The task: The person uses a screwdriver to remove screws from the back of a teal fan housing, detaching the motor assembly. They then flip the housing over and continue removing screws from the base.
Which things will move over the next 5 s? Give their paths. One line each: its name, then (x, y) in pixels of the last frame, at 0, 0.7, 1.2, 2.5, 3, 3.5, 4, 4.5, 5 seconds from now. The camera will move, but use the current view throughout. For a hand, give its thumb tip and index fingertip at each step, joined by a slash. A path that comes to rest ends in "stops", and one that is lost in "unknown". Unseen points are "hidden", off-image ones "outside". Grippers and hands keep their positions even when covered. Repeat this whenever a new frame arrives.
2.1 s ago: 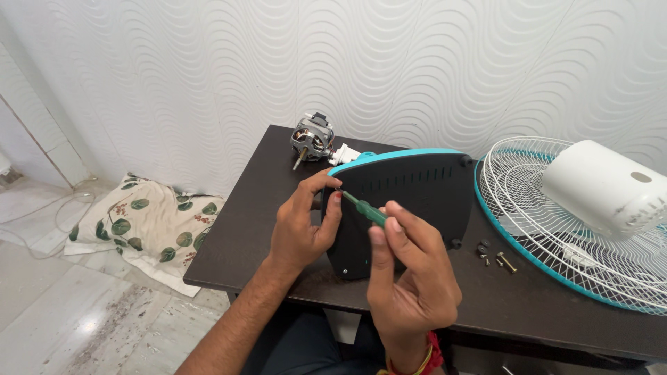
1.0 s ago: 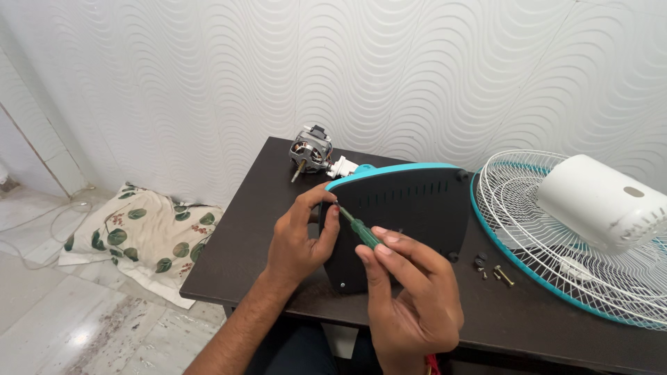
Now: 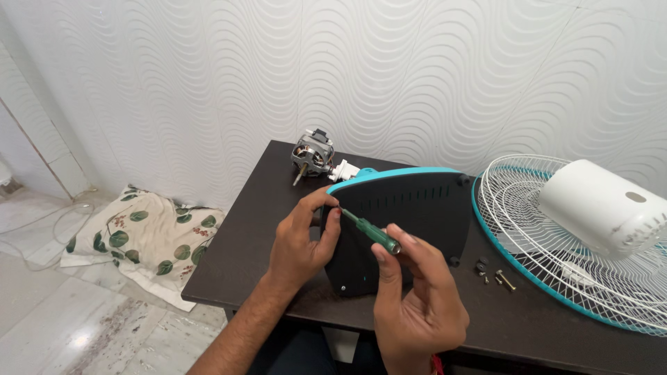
right hand: (382, 246)/(403, 232) (383, 244)/(402, 232) (375, 249)/(391, 238) (383, 247)/(405, 235) (371, 251)/(392, 237) (367, 254)/(382, 249) (371, 252)/(389, 243) (380, 248)/(394, 233) (376, 250)/(400, 233)

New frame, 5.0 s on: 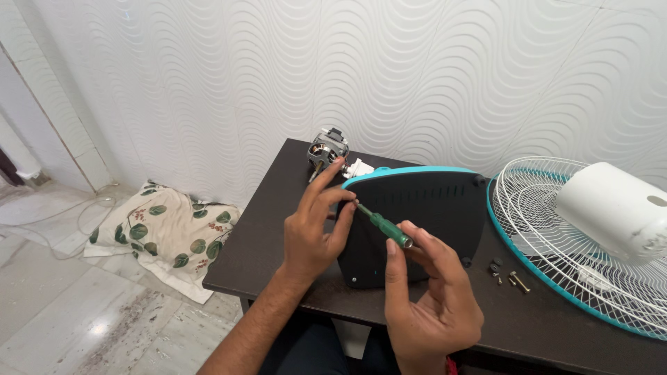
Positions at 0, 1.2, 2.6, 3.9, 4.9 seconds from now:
green screwdriver: (382, 224) hidden (543, 312) (477, 320) (570, 323)
small silver screw: (353, 200) (404, 228) hidden (455, 306) (545, 309)
left hand: (354, 202)/(349, 195) (401, 237)/(397, 208) (482, 290)/(495, 274) (451, 308)/(460, 294) (470, 329)/(472, 303)
right hand: (394, 245)/(419, 228) (412, 236)/(412, 215) (528, 295)/(527, 292) (457, 310)/(457, 305) (552, 308)/(558, 309)

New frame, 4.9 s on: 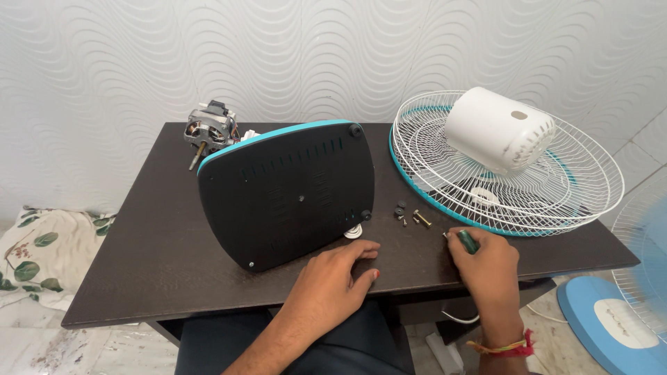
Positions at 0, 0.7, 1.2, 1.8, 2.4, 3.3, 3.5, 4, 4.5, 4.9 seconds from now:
green screwdriver: (467, 242) (482, 243) (467, 230) (310, 277) (272, 301) (267, 300) (267, 297) stops
left hand: (375, 275)/(376, 249) (357, 267)/(362, 255) (214, 216)/(213, 209) (252, 230)/(239, 205) (247, 226)/(248, 231) (249, 227)/(249, 234) (250, 228)/(247, 241) (259, 239)/(249, 244) stops
right hand: (451, 233)/(457, 231) (462, 235)/(470, 232) (452, 228)/(460, 208) (322, 290)/(332, 270) (281, 317)/(289, 311) (278, 319)/(282, 314) (278, 316)/(283, 311) (275, 314)/(283, 314) (277, 316)/(277, 309) (284, 310)/(285, 304)

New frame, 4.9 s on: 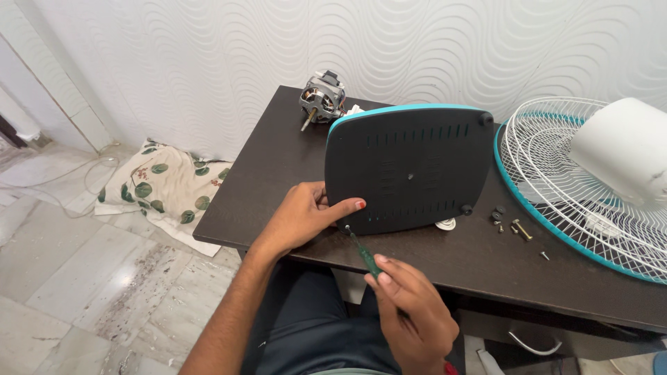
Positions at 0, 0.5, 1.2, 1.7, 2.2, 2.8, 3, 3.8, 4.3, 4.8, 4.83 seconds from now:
green screwdriver: (366, 256) (368, 259) (382, 240) (396, 219) (462, 153) (457, 165) (447, 173) (444, 119) (406, 147) (383, 164) (384, 164)
black and teal fan base: (406, 169) (407, 172) (414, 154) (421, 131) (416, 107) (397, 148) (388, 172) (404, 168) stops
left hand: (360, 205)/(344, 213) (361, 201)/(349, 209) (346, 171)/(352, 185) (350, 130)/(362, 151) (335, 69)/(345, 120) (363, 74)/(353, 89) (388, 93)/(370, 93) (392, 139)/(369, 83) (386, 161)/(375, 116) (370, 153)/(349, 86) (370, 152)/(350, 86)
right hand: (376, 276)/(381, 271) (372, 283)/(379, 279) (399, 257)/(412, 251) (428, 242)/(450, 229) (516, 162)/(521, 153) (507, 169)/(498, 169) (500, 176)/(492, 170) (468, 133)/(505, 132) (422, 164)/(463, 130) (386, 194)/(423, 180) (385, 193)/(423, 179)

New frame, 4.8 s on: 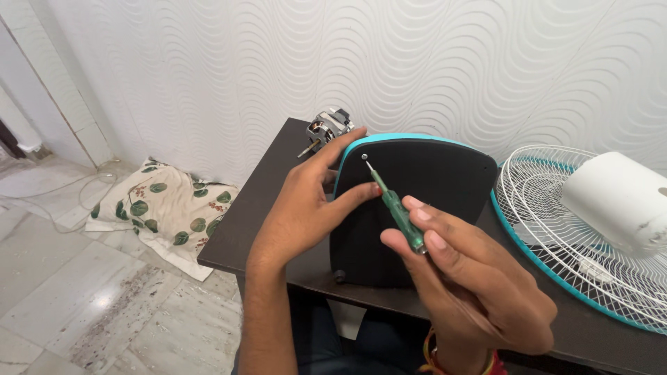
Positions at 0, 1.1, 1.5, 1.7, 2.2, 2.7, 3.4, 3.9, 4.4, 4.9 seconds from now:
green screwdriver: (395, 207) (395, 198) (394, 196) (389, 193) (385, 188) (384, 195) (369, 195) (385, 193) (395, 190) (405, 188)
left hand: (379, 192)/(363, 131) (382, 178)/(370, 126) (379, 174)/(376, 134) (388, 165)/(373, 123) (380, 171)/(374, 157) (372, 173)/(384, 163) (353, 177)/(351, 165) (359, 184)/(347, 152) (397, 183)/(386, 144) (402, 183)/(388, 145)
right hand: (395, 233)/(430, 223) (396, 224)/(425, 216) (399, 220)/(428, 209) (396, 217)/(421, 208) (395, 211)/(403, 199) (398, 215)/(397, 206) (378, 222)/(395, 222) (390, 221)/(405, 220) (393, 218)/(417, 213) (409, 212)/(432, 216)

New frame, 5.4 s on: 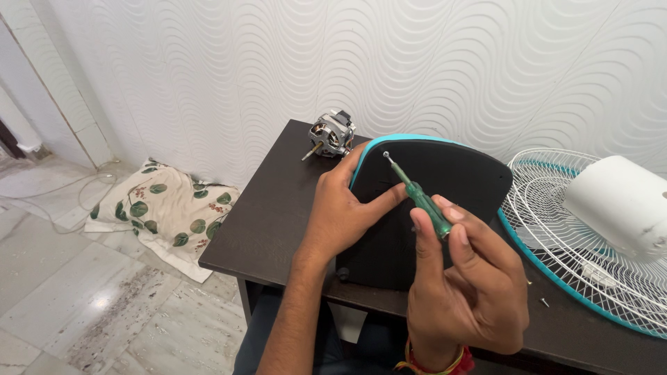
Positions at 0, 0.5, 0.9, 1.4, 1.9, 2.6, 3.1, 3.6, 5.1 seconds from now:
right hand: (422, 216)/(451, 222) (415, 217)/(437, 208) (404, 228)/(435, 228) (414, 219)/(435, 215) (421, 222)/(469, 221) (417, 221)/(447, 216) (441, 218)/(470, 209) (448, 217)/(483, 211) (444, 218)/(461, 212)

